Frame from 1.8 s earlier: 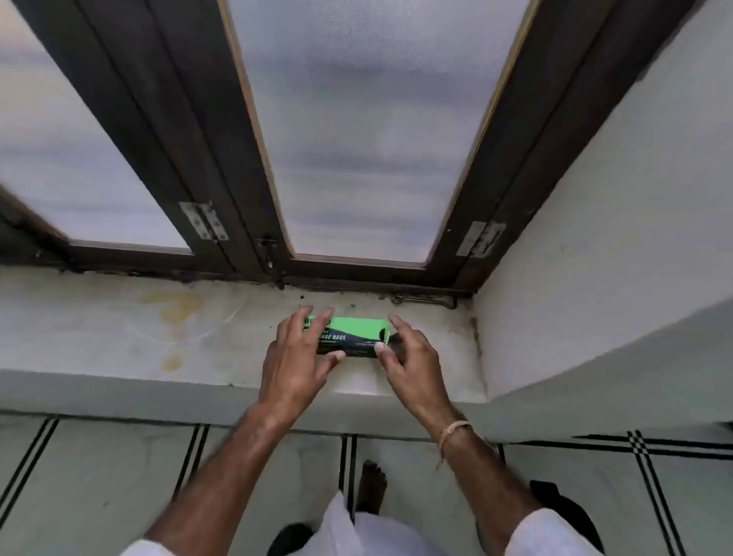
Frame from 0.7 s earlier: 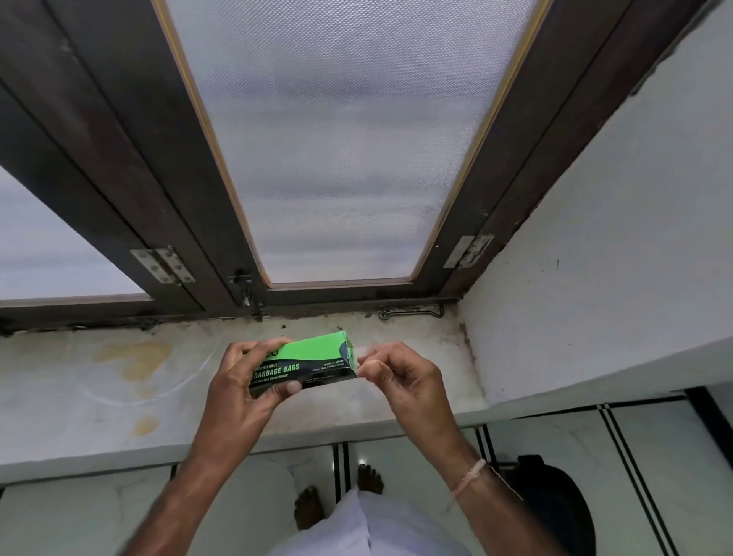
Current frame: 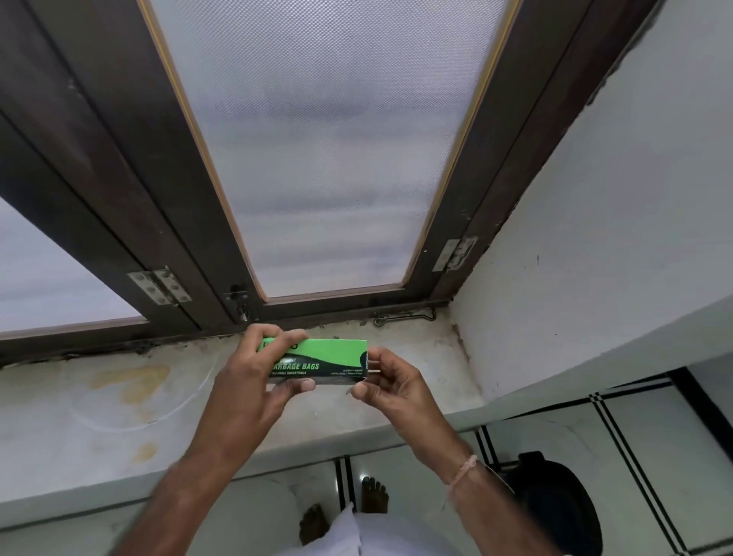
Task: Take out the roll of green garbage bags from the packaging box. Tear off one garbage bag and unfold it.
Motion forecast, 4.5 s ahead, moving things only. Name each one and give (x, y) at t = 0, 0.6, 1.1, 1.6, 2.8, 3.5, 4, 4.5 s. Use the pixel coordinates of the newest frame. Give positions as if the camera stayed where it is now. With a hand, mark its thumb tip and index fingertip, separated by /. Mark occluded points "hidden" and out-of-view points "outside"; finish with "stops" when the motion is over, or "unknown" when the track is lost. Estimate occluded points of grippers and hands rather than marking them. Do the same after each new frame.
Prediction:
green and black garbage bag box: (315, 359) (302, 349) (302, 371) stops
roll of green garbage bags: hidden (365, 354) (389, 345) (337, 360) (375, 464) (386, 480) (402, 493) (405, 491)
green garbage bag: hidden hidden hidden hidden (433, 441) (439, 458) (449, 468) (452, 467)
left hand: (316, 380)/(308, 336) (304, 369)/(300, 326) (301, 391)/(293, 352) (333, 347)/(343, 349) (387, 418)/(393, 411) (398, 436)/(400, 423) (400, 441)/(412, 428) (406, 439)/(419, 426)
right hand: (353, 385)/(352, 352) (374, 360)/(374, 341) (414, 355)/(418, 344) (356, 380)/(364, 364) (436, 386)/(429, 401) (432, 406)/(433, 415) (433, 416)/(431, 424) (436, 425)/(426, 425)

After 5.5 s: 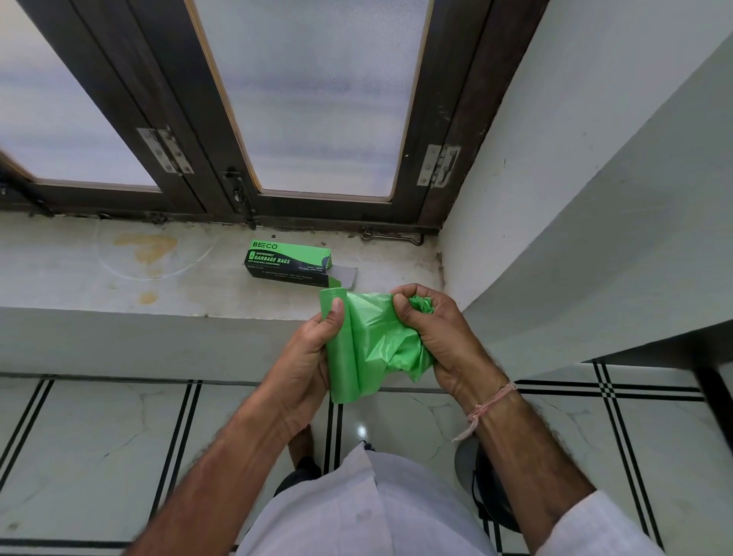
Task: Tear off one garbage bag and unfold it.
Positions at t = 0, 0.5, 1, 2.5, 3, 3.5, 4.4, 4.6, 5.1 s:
roll of green garbage bags: (339, 346) (341, 355) (340, 354) (345, 353) (346, 354) (349, 357) (359, 363) (360, 365) (365, 370)
green garbage bag: (391, 340) (389, 345) (393, 347) (394, 344) (395, 344) (397, 346) (400, 351) (401, 354) (400, 359)
left hand: (344, 302)/(369, 309) (347, 304)/(372, 312) (337, 301)/(372, 312) (346, 300)/(375, 310) (330, 294)/(372, 309) (342, 298)/(376, 314) (355, 303)/(383, 318) (355, 305)/(381, 319) (362, 310)/(385, 325)
right hand: (391, 297)/(390, 299) (379, 304)/(381, 313) (390, 307)/(387, 302) (382, 307)/(384, 311) (382, 304)/(379, 306) (382, 309)/(379, 308) (380, 314)/(379, 313) stops

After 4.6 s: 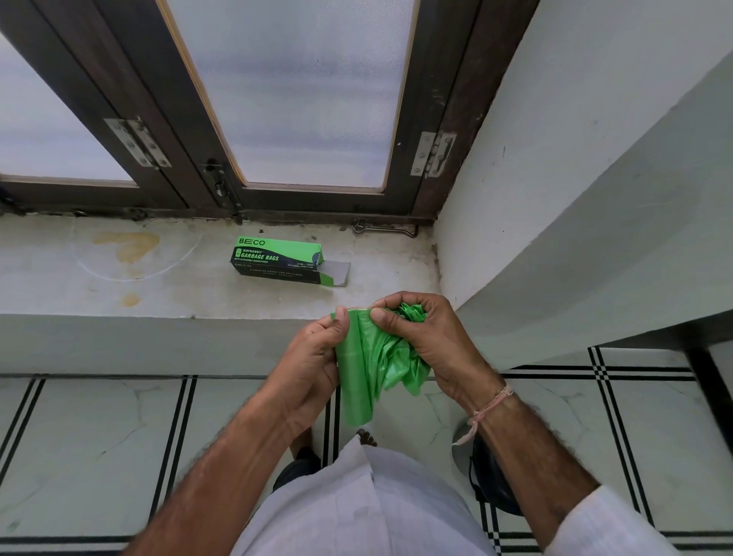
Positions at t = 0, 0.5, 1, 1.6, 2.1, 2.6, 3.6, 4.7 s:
green and black garbage bag box: (277, 259) (277, 259) (277, 259) (277, 259) (277, 259) (277, 259) (277, 259) (301, 261)
roll of green garbage bags: (354, 368) (359, 374) (361, 364) (340, 348) (331, 342) (295, 328) (310, 291) (356, 264)
green garbage bag: (396, 355) (396, 360) (390, 357) (387, 356) (378, 358) (350, 348) (331, 348) (367, 308)
left hand: (347, 306)/(375, 319) (355, 311)/(380, 326) (344, 305)/(362, 320) (321, 290)/(335, 303) (312, 283)/(332, 297) (277, 268)/(290, 280) (285, 250)/(302, 264) (303, 282)/(295, 239)
right hand: (375, 314)/(375, 313) (372, 319)/(375, 318) (372, 315)/(375, 315) (374, 312)/(370, 321) (355, 316)/(346, 317) (341, 306)/(342, 313) (330, 299)/(329, 287) (366, 256)/(381, 256)

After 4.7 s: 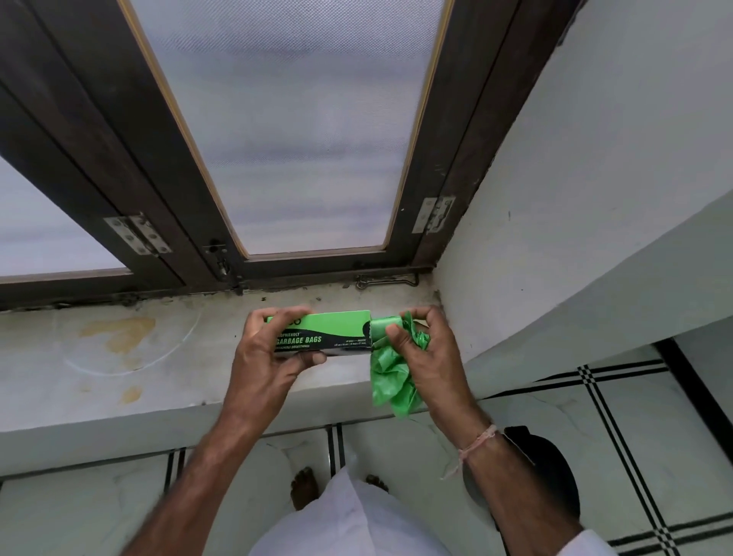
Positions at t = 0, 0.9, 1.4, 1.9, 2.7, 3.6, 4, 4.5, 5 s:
green garbage bag: (395, 374) (388, 386) (384, 374) (368, 383) (360, 378) (507, 500) outside outside outside
left hand: (326, 354)/(312, 312) (329, 362)/(309, 321) (322, 366)/(303, 329) (314, 361)/(295, 322) (319, 352)/(300, 317) (452, 464)/(453, 457) outside outside outside
right hand: (389, 323)/(399, 317) (386, 339)/(390, 324) (385, 335)/(392, 313) (373, 337)/(369, 316) (368, 329)/(367, 322) (553, 463)/(535, 460) outside outside outside

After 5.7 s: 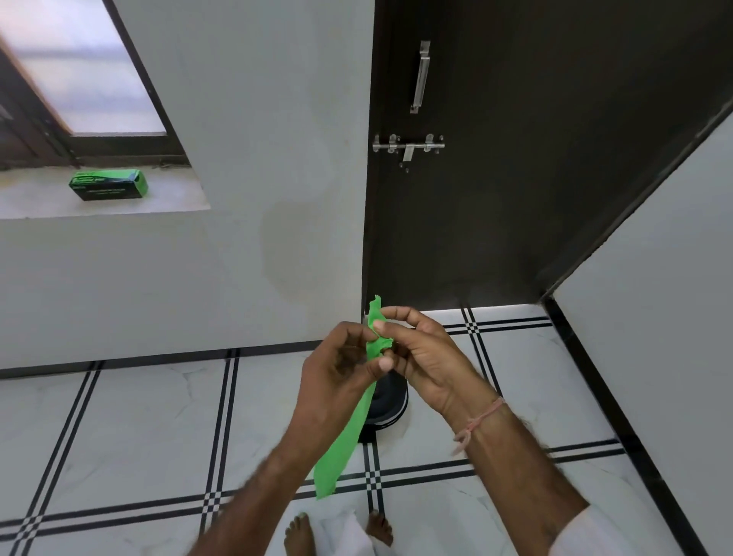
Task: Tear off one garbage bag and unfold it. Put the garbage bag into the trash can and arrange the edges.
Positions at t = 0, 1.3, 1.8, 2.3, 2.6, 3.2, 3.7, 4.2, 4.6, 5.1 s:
green garbage bag: (359, 407) (349, 413) (356, 371) (379, 396) (383, 390) (386, 420) (338, 391) (331, 380) (345, 360) (363, 367)
left hand: (395, 359)/(379, 341) (362, 347)/(373, 351) (319, 345)/(326, 337) (327, 318)/(331, 312) (385, 355)/(392, 365) (390, 354)/(385, 362) (354, 360)/(354, 362) (350, 347)/(346, 353) (349, 321)/(349, 337) (335, 330)/(350, 342)
right hand: (375, 325)/(375, 315) (385, 335)/(361, 338) (415, 336)/(398, 331) (411, 301)/(408, 314) (409, 287)/(407, 299) (385, 331)/(377, 354) (342, 341)/(336, 349) (344, 337)/(339, 344) (355, 314)/(343, 328) (385, 338)/(378, 333)

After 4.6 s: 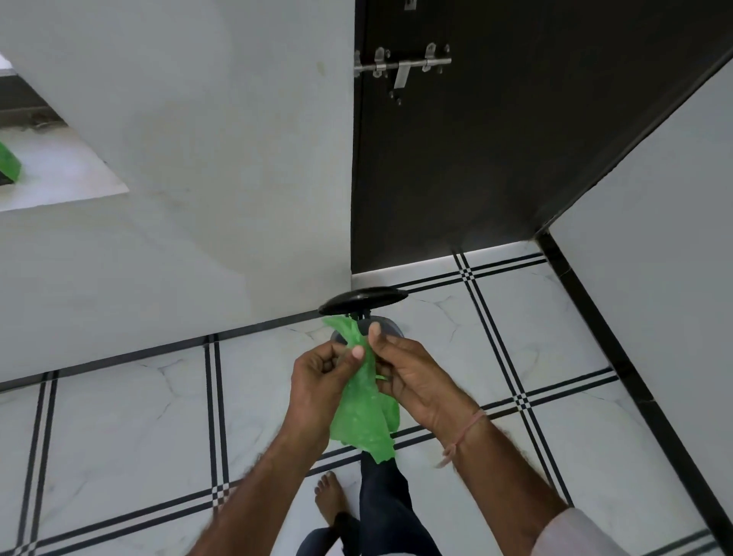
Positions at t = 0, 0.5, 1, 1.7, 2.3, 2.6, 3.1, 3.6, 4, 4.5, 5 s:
green garbage bag: (364, 399) (375, 371) (368, 337) (374, 358) (368, 344) (369, 352) (377, 361) (371, 356) (368, 359) stops
left hand: (364, 349)/(365, 365) (333, 330)/(353, 338) (341, 340)/(357, 337) (348, 353)/(353, 347) (336, 365)/(341, 334) (335, 373)/(333, 344) (371, 357)/(356, 336) (337, 340)/(337, 339) (333, 345)/(345, 336) (353, 345)/(356, 339) (342, 343)/(346, 343)
right hand: (368, 331)/(352, 345) (395, 329)/(386, 325) (400, 319)/(396, 324) (406, 340)/(400, 341) (401, 341)/(399, 329) (413, 343)/(417, 341) (399, 346)/(392, 339) (408, 343)/(405, 338) (403, 330)/(406, 325) (371, 340)/(376, 347) (391, 335)/(389, 335)

